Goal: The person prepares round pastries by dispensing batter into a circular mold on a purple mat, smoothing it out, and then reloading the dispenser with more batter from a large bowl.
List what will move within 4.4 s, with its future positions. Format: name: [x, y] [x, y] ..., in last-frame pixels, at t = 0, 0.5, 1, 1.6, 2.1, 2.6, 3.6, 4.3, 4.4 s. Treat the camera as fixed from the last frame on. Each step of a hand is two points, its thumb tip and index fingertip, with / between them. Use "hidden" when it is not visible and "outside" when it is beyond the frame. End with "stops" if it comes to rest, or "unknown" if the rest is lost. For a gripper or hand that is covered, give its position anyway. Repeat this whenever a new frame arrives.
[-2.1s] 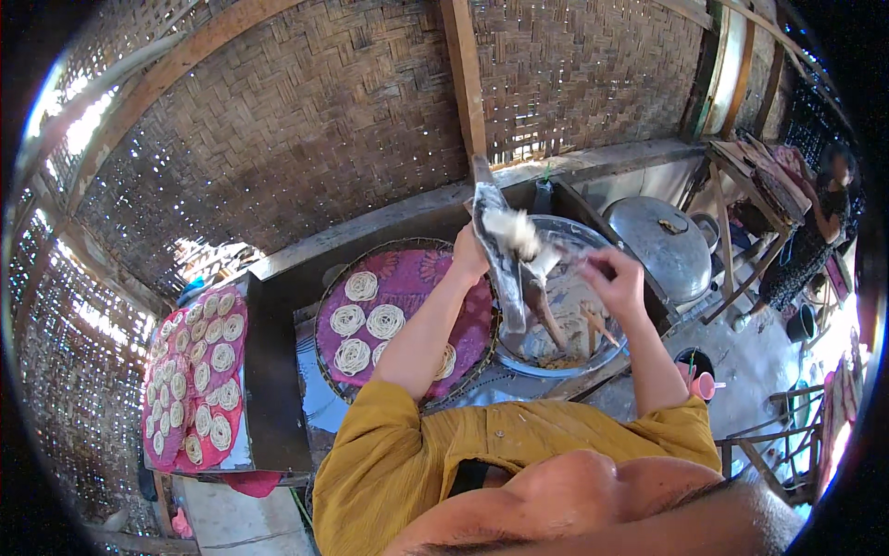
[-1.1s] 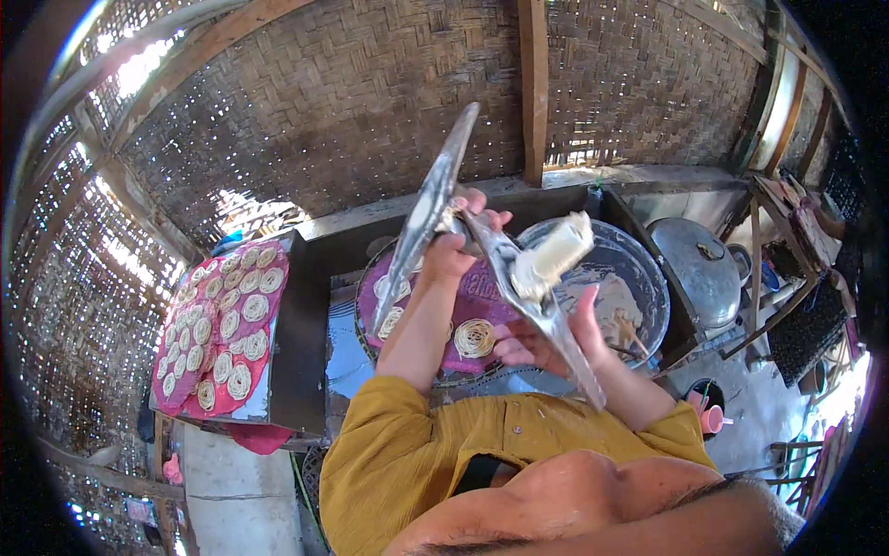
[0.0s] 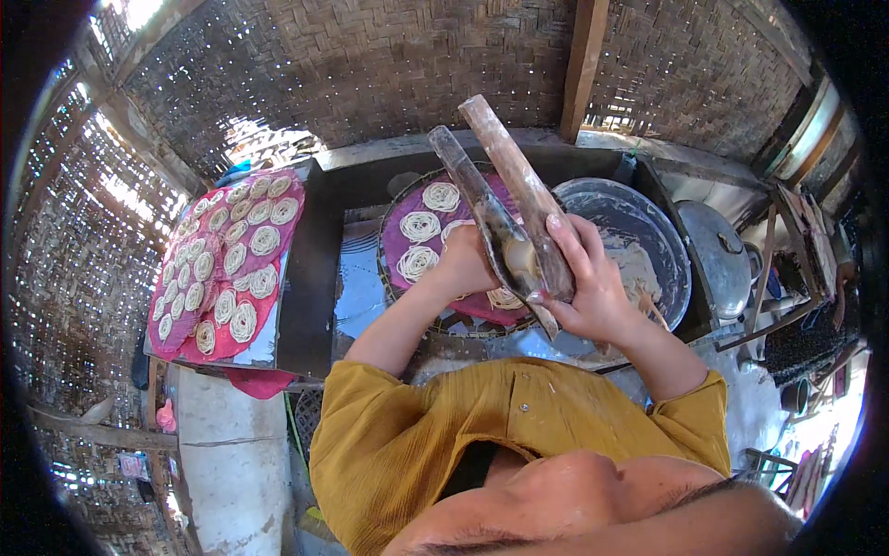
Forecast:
dough press barrel with dark handles and metal cylinder: [503, 243] [502, 247] [526, 223] [514, 206] [516, 205] [520, 222] [544, 200] [581, 198] [583, 206]
wooden dough press plunger: [535, 215] [575, 211] [564, 191] [540, 189] [544, 191] [550, 212] [574, 196] [622, 201] [624, 205]
left hand: [517, 275]/[516, 233] [438, 162]/[493, 79] [461, 125]/[473, 104] [404, 121]/[431, 129] [398, 120]/[423, 130] [399, 134]/[426, 143] [518, 237]/[505, 227] [411, 313]/[356, 303] [401, 307]/[349, 291]
right hand: [540, 297]/[549, 221] [632, 288]/[550, 274] [619, 231]/[571, 243] [601, 241]/[577, 234] [612, 252]/[588, 229] [607, 276]/[586, 253] [607, 261]/[593, 244] [643, 268]/[619, 247] [646, 276]/[621, 253]

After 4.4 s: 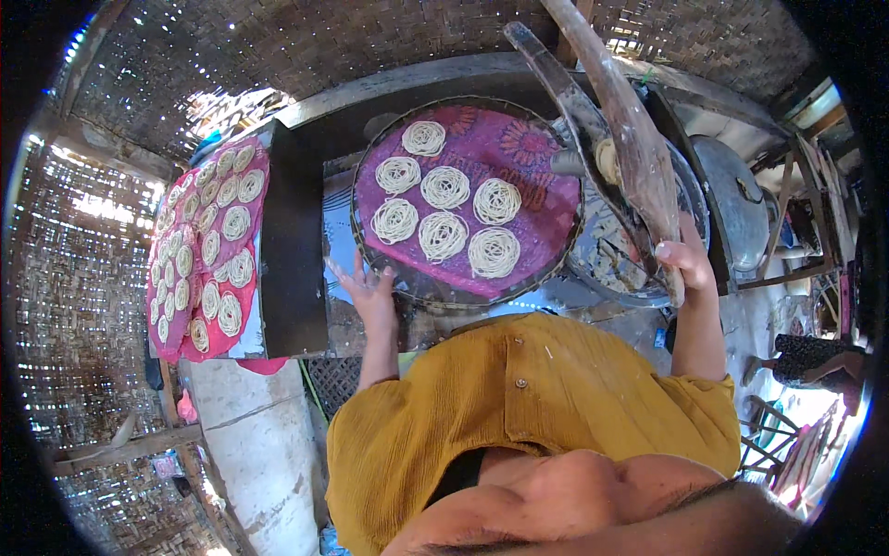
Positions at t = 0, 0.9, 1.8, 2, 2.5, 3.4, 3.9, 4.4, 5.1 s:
dough press barrel with dark handles and metal cylinder: [588, 153] [524, 236] [504, 242] [477, 229] [519, 237] [538, 177] [583, 155] [529, 178] [479, 158]
wooden dough press plunger: [640, 156] [564, 206] [536, 221] [520, 215] [560, 227] [586, 178] [628, 158] [562, 157] [501, 138]
left hand: [386, 271]/[329, 260] [362, 103]/[428, 57] [323, 132]/[371, 69] [291, 129]/[331, 66] [425, 114]/[483, 106] [500, 259]/[493, 209] [396, 277]/[345, 265] [302, 126]/[347, 101] [343, 83]/[382, 50]
right hand: [665, 250]/[635, 211] [620, 250]/[592, 277] [626, 291]/[610, 272] [601, 284]/[592, 257] [622, 301]/[607, 278] [628, 257]/[611, 243] [655, 223]/[629, 223] [616, 230]/[595, 236] [546, 156]/[555, 188]

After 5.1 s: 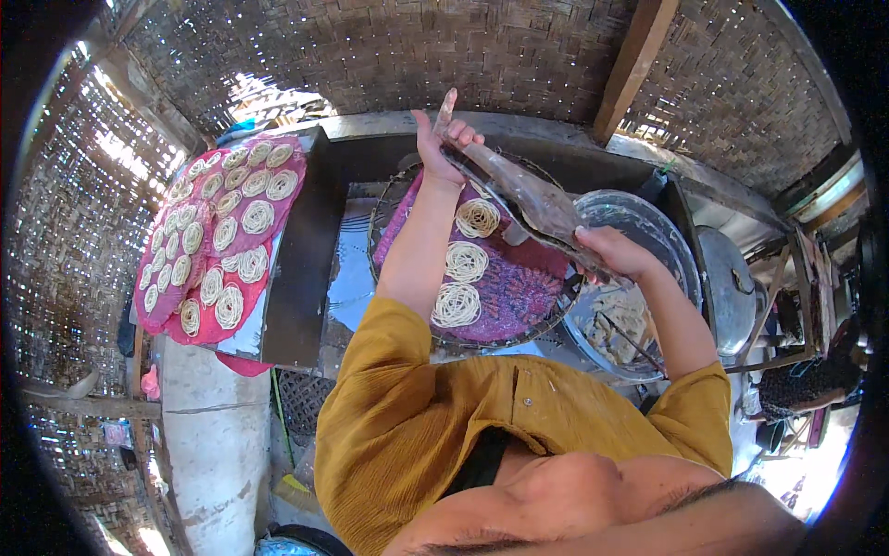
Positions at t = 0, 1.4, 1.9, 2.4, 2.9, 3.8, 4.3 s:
dough press barrel with dark handles and metal cylinder: [518, 220] [539, 224] [542, 210] [579, 193] [437, 211] [319, 318] [331, 309]
wooden dough press plunger: [542, 206] [570, 219] [573, 210] [605, 195] [460, 206] [286, 320] [315, 298]
left hand: [409, 113]/[452, 93] [425, 109]/[475, 96] [542, 213]/[546, 215] [534, 235]/[526, 213] [474, 213]/[453, 179] [292, 284]/[292, 275] [320, 271]/[326, 260]
right hand: [578, 230]/[578, 260] [608, 259]/[606, 267] [609, 256]/[611, 268] [628, 242]/[621, 253] [544, 221]/[525, 224] [542, 231]/[545, 230] [594, 267]/[591, 255]

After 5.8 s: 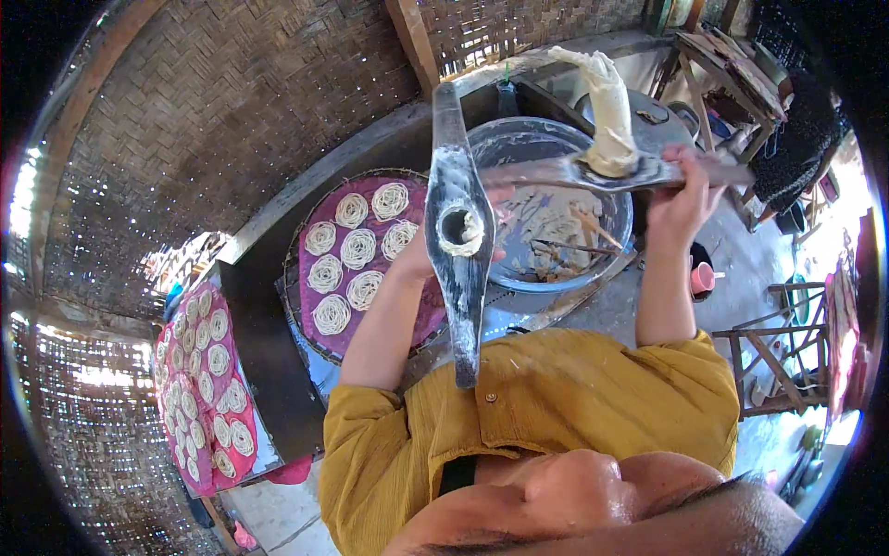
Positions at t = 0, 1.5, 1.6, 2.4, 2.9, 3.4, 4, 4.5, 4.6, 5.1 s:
dough press barrel with dark handles and metal cylinder: [460, 227] [283, 304] [282, 300] [287, 296] [288, 287] [287, 301] [286, 305] [397, 170] [455, 157] [499, 156]
wooden dough press plunger: [611, 167] [402, 243] [404, 244] [400, 246] [402, 245] [403, 256] [407, 255] [452, 165] [499, 174] [533, 179]
long dough knife with wooden handle: [572, 247] [583, 210] [578, 214] [589, 242] [591, 250] [599, 244] [571, 268] [620, 153] [611, 126] [559, 109]
left hand: [501, 259]/[503, 194] [287, 314]/[287, 250] [288, 308]/[289, 247] [292, 301]/[294, 247] [291, 294]/[299, 240] [295, 307]/[290, 254] [300, 305]/[296, 257] [418, 166]/[400, 144] [475, 167]/[446, 128] [514, 165]/[497, 136]
right hand: [689, 154]/[702, 156] [582, 226]/[584, 224] [575, 222]/[577, 218] [591, 257]/[590, 254] [587, 263]/[587, 259] [605, 249]/[606, 246] [577, 269]/[575, 270] [648, 173]/[629, 167] [643, 140]/[620, 140] [563, 126]/[568, 114]

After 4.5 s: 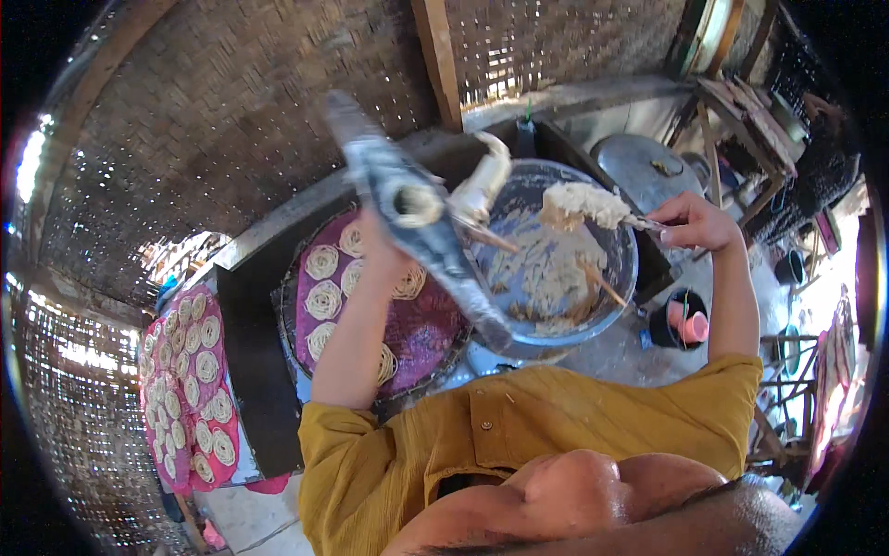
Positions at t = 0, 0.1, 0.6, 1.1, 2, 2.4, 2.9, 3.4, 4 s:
dough press barrel with dark handles and metal cylinder: [413, 208] [473, 202] [517, 207] [469, 180] [499, 171] [487, 175] [483, 165] [301, 215] [373, 294]
wooden dough press plunger: [469, 211] [515, 226] [548, 235] [514, 227] [538, 196] [531, 203] [531, 225] [420, 212] [469, 265]
long dough knife with wooden handle: [639, 221] [636, 196] [589, 177] [613, 170] [556, 160] [555, 177] [544, 172] [608, 263] hidden
left hand: [434, 208]/[419, 182] [492, 216]/[468, 171] [532, 219]/[518, 186] [483, 180]/[482, 164] [509, 183]/[489, 154] [497, 179]/[477, 153] [478, 170]/[484, 161] [346, 205]/[334, 178] [401, 299]/[405, 254]
right hand: [663, 244]/[644, 233] [665, 214]/[641, 209] [590, 193]/[597, 181] [655, 180]/[657, 157] [569, 171]/[568, 162] [571, 187]/[577, 175] [560, 185]/[568, 167] [621, 272]/[628, 262] [536, 261]/[466, 262]

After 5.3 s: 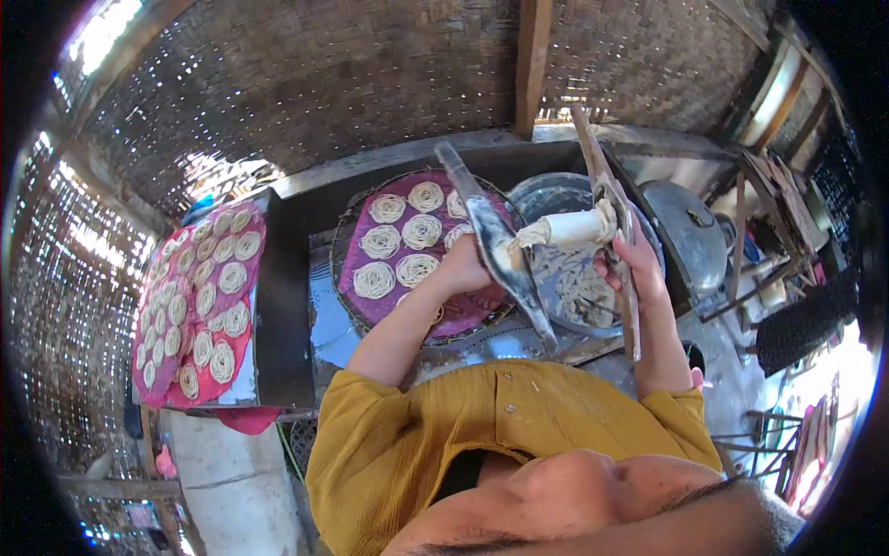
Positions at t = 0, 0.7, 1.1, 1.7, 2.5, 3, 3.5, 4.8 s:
dough press barrel with dark handles and metal cylinder: [503, 253] [492, 264] [469, 245] [485, 257] [450, 251] [444, 241] [483, 258] [356, 328]
wooden dough press plunger: [611, 222] [531, 227] [501, 218] [525, 215] [480, 229] [477, 229] [518, 250] [328, 307]
left hand: [512, 268]/[509, 248] [503, 286]/[494, 253] [490, 265]/[476, 235] [406, 172]/[411, 118] [318, 177]/[347, 174] [315, 172]/[333, 177] [384, 164]/[419, 163] [370, 299]/[349, 283]
right hand: [613, 236]/[613, 196] [545, 297]/[547, 215] [531, 296]/[512, 222] [601, 241]/[536, 265] [555, 280]/[541, 283] [553, 284]/[539, 266] [578, 304]/[562, 289] [484, 292]/[461, 258]

